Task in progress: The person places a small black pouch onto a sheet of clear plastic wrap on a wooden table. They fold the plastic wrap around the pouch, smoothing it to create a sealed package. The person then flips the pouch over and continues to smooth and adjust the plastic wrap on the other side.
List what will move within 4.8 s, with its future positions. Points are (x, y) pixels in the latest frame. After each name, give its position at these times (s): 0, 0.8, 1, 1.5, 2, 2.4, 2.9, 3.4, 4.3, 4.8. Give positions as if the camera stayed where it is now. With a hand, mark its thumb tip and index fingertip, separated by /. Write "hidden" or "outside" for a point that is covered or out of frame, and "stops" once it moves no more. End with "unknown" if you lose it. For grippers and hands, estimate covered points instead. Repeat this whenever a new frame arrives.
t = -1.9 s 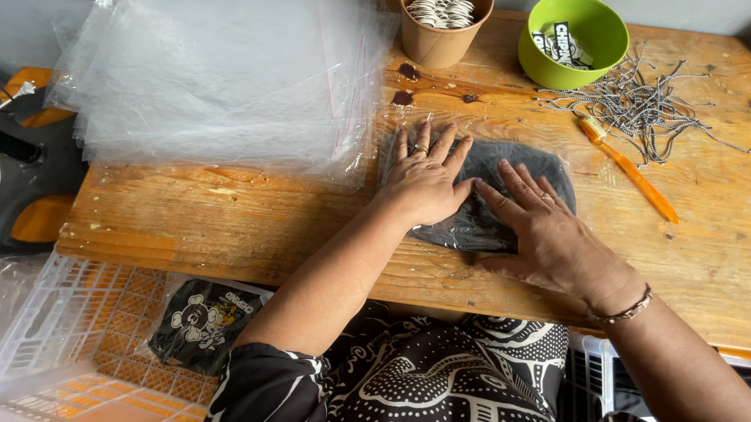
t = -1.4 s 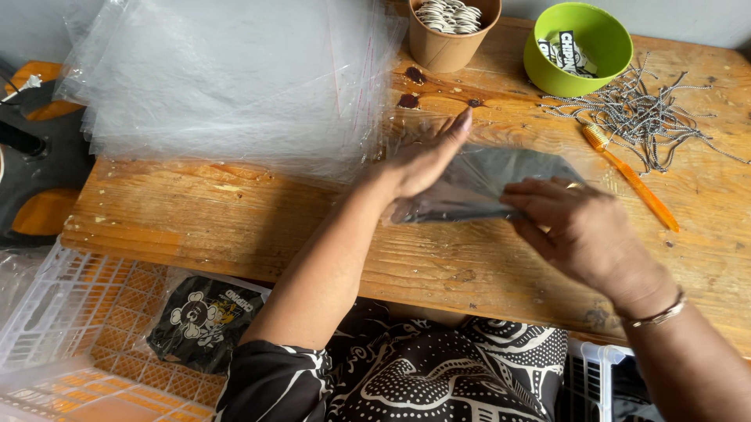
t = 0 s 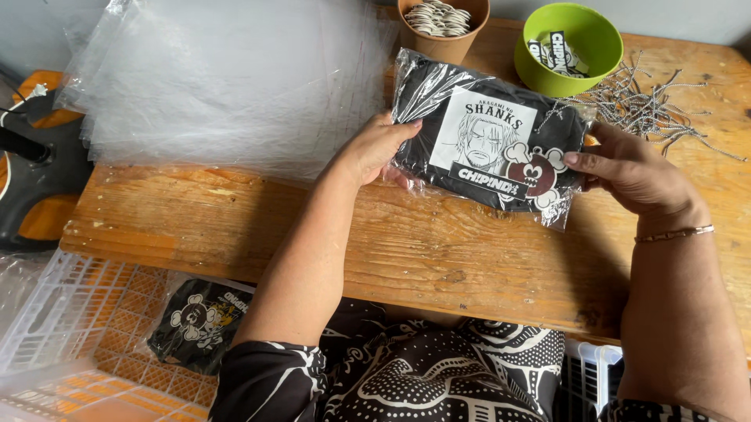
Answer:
black printed pouch in clear plastic wrap: (488, 137) (490, 148) (489, 148) (490, 150) (490, 152) (491, 155) (489, 152) (489, 158) (481, 155) (472, 154)
left hand: (423, 121)/(397, 111) (424, 128)/(396, 137) (404, 116)/(394, 117) (413, 115)/(400, 120) (419, 98)/(397, 103) (419, 86)/(394, 79) (408, 93)/(387, 62) (403, 105)/(397, 83) (479, 188)/(456, 112) (476, 164)/(461, 118)
right hand: (571, 160)/(557, 130) (550, 165)/(568, 130) (553, 154)/(584, 152) (546, 155)/(567, 180) (565, 169)/(566, 158) (568, 171)/(568, 160) (565, 169)/(567, 160) (572, 151)/(574, 154) (560, 151)/(574, 150) (464, 169)/(487, 130)

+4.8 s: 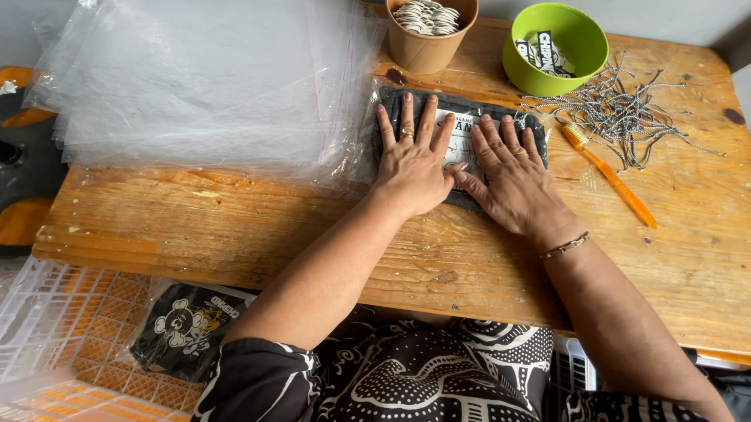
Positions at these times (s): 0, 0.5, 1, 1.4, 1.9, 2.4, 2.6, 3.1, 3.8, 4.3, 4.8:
left hand: (466, 164)/(451, 118) (470, 165)/(451, 119) (468, 168)/(451, 121) (441, 147)/(413, 106) (496, 127)/(474, 84) (460, 137)/(439, 87) (460, 139)/(439, 89) (460, 140)/(438, 89) (467, 134)/(438, 81) (501, 168)/(474, 120) (487, 166)/(486, 120)
right hand: (454, 169)/(477, 129) (468, 162)/(501, 116) (510, 147)/(550, 113) (492, 155)/(529, 113) (488, 164)/(528, 114) (490, 163)/(527, 113) (494, 155)/(535, 103) (478, 160)/(506, 111) (472, 165)/(504, 111) (483, 171)/(504, 112) (478, 147)/(475, 118)

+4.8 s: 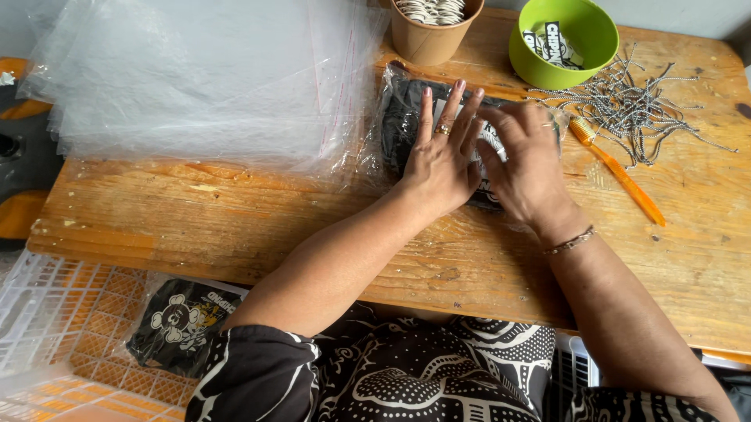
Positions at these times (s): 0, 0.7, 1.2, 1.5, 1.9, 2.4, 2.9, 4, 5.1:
left hand: (490, 160)/(488, 113) (484, 165)/(499, 120) (490, 164)/(501, 116) (491, 167)/(501, 120) (489, 165)/(501, 117) (489, 165)/(502, 120) stops
right hand: (480, 141)/(478, 110) (469, 149)/(473, 137) (468, 151)/(472, 129) (469, 154)/(467, 137) (467, 153)/(468, 138) (468, 154)/(480, 126) (468, 154)/(465, 134) (468, 153)/(469, 123) (468, 155)/(474, 119)

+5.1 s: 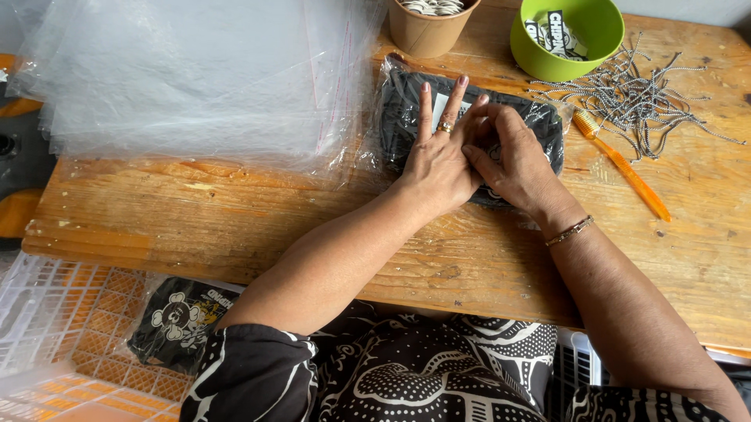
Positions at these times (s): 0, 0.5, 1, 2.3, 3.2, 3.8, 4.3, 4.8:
left hand: (490, 162)/(501, 120) (494, 160)/(496, 123) (488, 156)/(471, 111) (454, 129)/(449, 89) (411, 89)/(385, 87) (409, 71)/(383, 79) (401, 66)/(382, 79) (400, 70)/(386, 87)
right hand: (469, 151)/(475, 115) (464, 149)/(472, 135) (487, 142)/(515, 107) (526, 127)/(546, 90) (518, 128)/(525, 94) stops

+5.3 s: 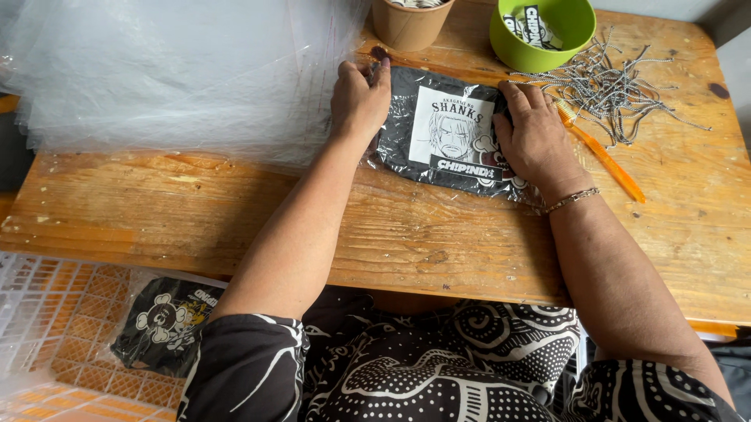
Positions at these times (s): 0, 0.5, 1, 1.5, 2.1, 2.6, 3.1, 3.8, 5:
black printed pouch in clear plastic wrap: (452, 131) (453, 132) (457, 136) (454, 143) (456, 144) (459, 148) stops
left hand: (385, 59)/(371, 75) (382, 48)/(372, 80) (385, 58)/(373, 70) (393, 71)/(393, 68) (423, 84)/(390, 55) (468, 135)/(453, 100) (464, 146)/(455, 101) (471, 146)/(454, 104) (496, 149)/(462, 98)
right hand: (497, 117)/(502, 83) (498, 119)/(503, 86) (504, 124)/(509, 90) (492, 125)/(519, 77) (501, 125)/(510, 84) (479, 135)/(506, 82) (495, 133)/(521, 88) (449, 156)/(471, 106) (471, 155)/(490, 104)

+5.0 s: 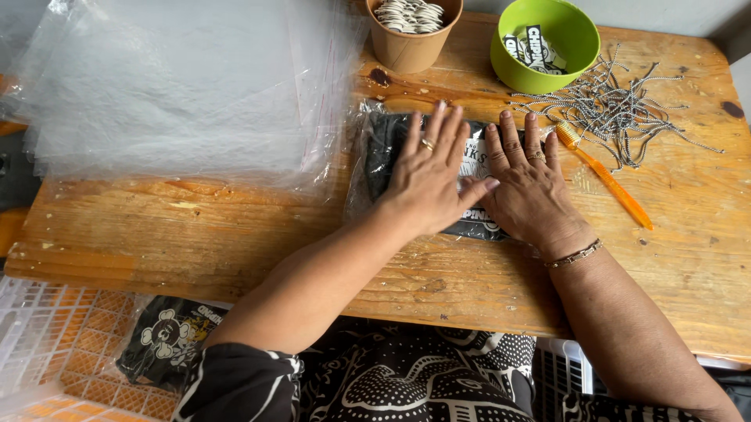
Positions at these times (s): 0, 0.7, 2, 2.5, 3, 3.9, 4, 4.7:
left hand: (495, 177)/(462, 123) (485, 177)/(454, 126) (476, 156)/(448, 115) (481, 165)/(451, 124) (464, 151)/(442, 112) (445, 165)/(448, 117) stops
right hand: (471, 180)/(490, 128) (476, 178)/(495, 127) (456, 188)/(483, 131) (484, 164)/(508, 121) (485, 166)/(491, 125) (427, 213)/(448, 143) (430, 203)/(457, 145) (473, 172)/(510, 126)

